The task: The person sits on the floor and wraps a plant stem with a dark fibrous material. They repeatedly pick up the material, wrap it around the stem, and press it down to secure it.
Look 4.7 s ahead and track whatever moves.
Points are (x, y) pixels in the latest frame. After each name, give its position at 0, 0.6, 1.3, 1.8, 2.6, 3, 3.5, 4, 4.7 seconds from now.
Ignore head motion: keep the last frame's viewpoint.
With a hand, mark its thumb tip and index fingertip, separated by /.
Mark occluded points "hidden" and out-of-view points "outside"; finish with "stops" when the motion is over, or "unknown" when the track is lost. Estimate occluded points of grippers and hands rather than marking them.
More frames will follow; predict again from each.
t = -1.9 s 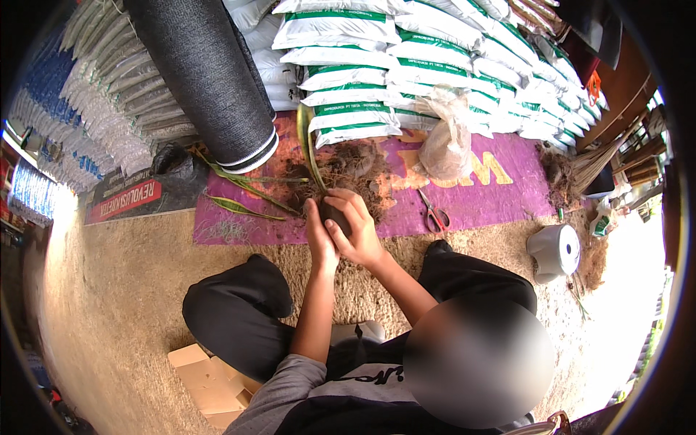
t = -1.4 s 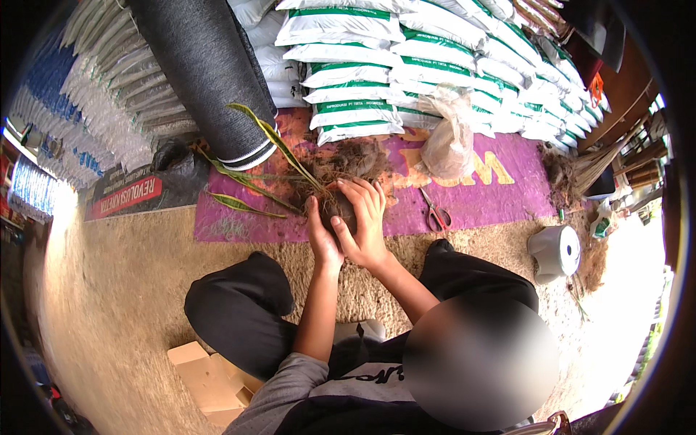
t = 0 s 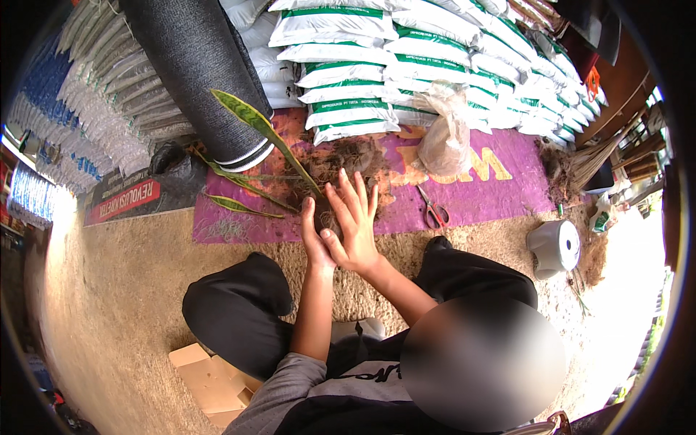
snake plant leaf with dark soil root ball: (331, 216) (327, 224) (341, 219) (338, 212) (342, 208) (331, 216) (350, 201) (333, 213) (336, 217)
left hand: (304, 201)/(326, 188) (308, 203)/(320, 201) (326, 207)/(341, 203) (309, 204)/(327, 194) (298, 201)/(324, 184) (306, 204)/(325, 202) (309, 198)/(326, 188) (311, 204)/(331, 199) (315, 203)/(333, 204)
right hand: (321, 228)/(332, 184) (349, 211)/(365, 165) (327, 225)/(335, 190) (334, 208)/(342, 191) (338, 205)/(344, 190) (327, 220)/(327, 197) (339, 204)/(349, 185) (335, 216)/(332, 198) (330, 224)/(331, 209)

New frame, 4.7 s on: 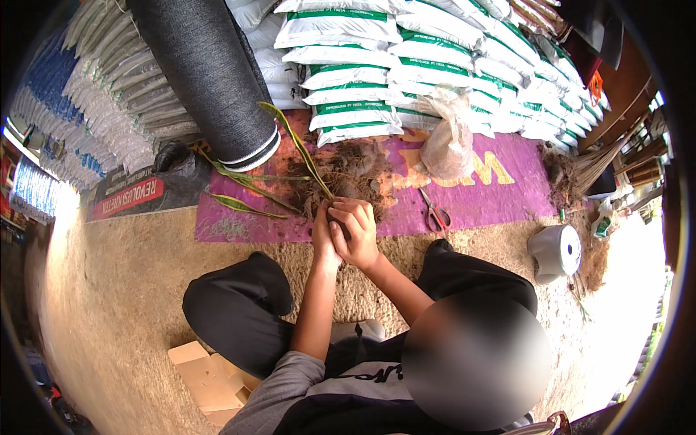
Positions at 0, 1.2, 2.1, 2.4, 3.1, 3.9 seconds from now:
snake plant leaf with dark soil root ball: (338, 217) (340, 214) (326, 219) (318, 217) (309, 216) (314, 220)
left hand: (317, 203)/(335, 204) (328, 201)/(339, 195) (303, 202)/(321, 198) (300, 201)/(315, 197) (293, 200)/(308, 198) (299, 204)/(311, 203)
right hand: (331, 223)/(333, 209) (334, 218)/(339, 187) (310, 242)/(315, 204) (310, 233)/(314, 199) (369, 188)/(372, 192) (366, 156)/(376, 146)

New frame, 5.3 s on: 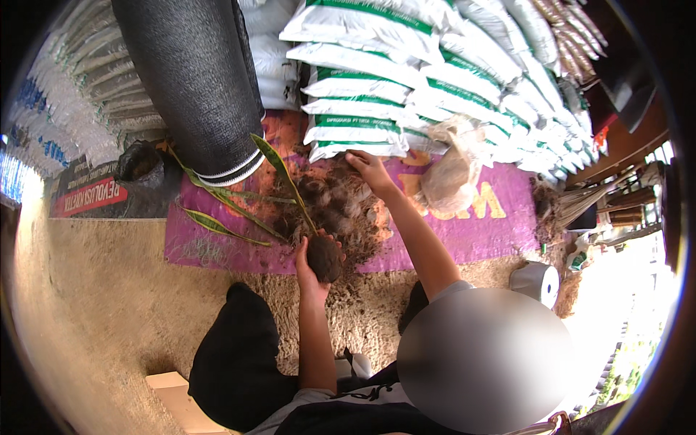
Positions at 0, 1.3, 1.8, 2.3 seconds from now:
snake plant leaf with dark soil root ball: (324, 257) (342, 298) (373, 286) (352, 306)
left hand: (302, 237)/(321, 231) (321, 278)/(340, 262) (319, 278)/(346, 253) (322, 283)/(351, 259)
right hand: (347, 157)/(345, 152) (394, 286)/(393, 267) (354, 301)/(376, 261) (347, 322)/(365, 272)

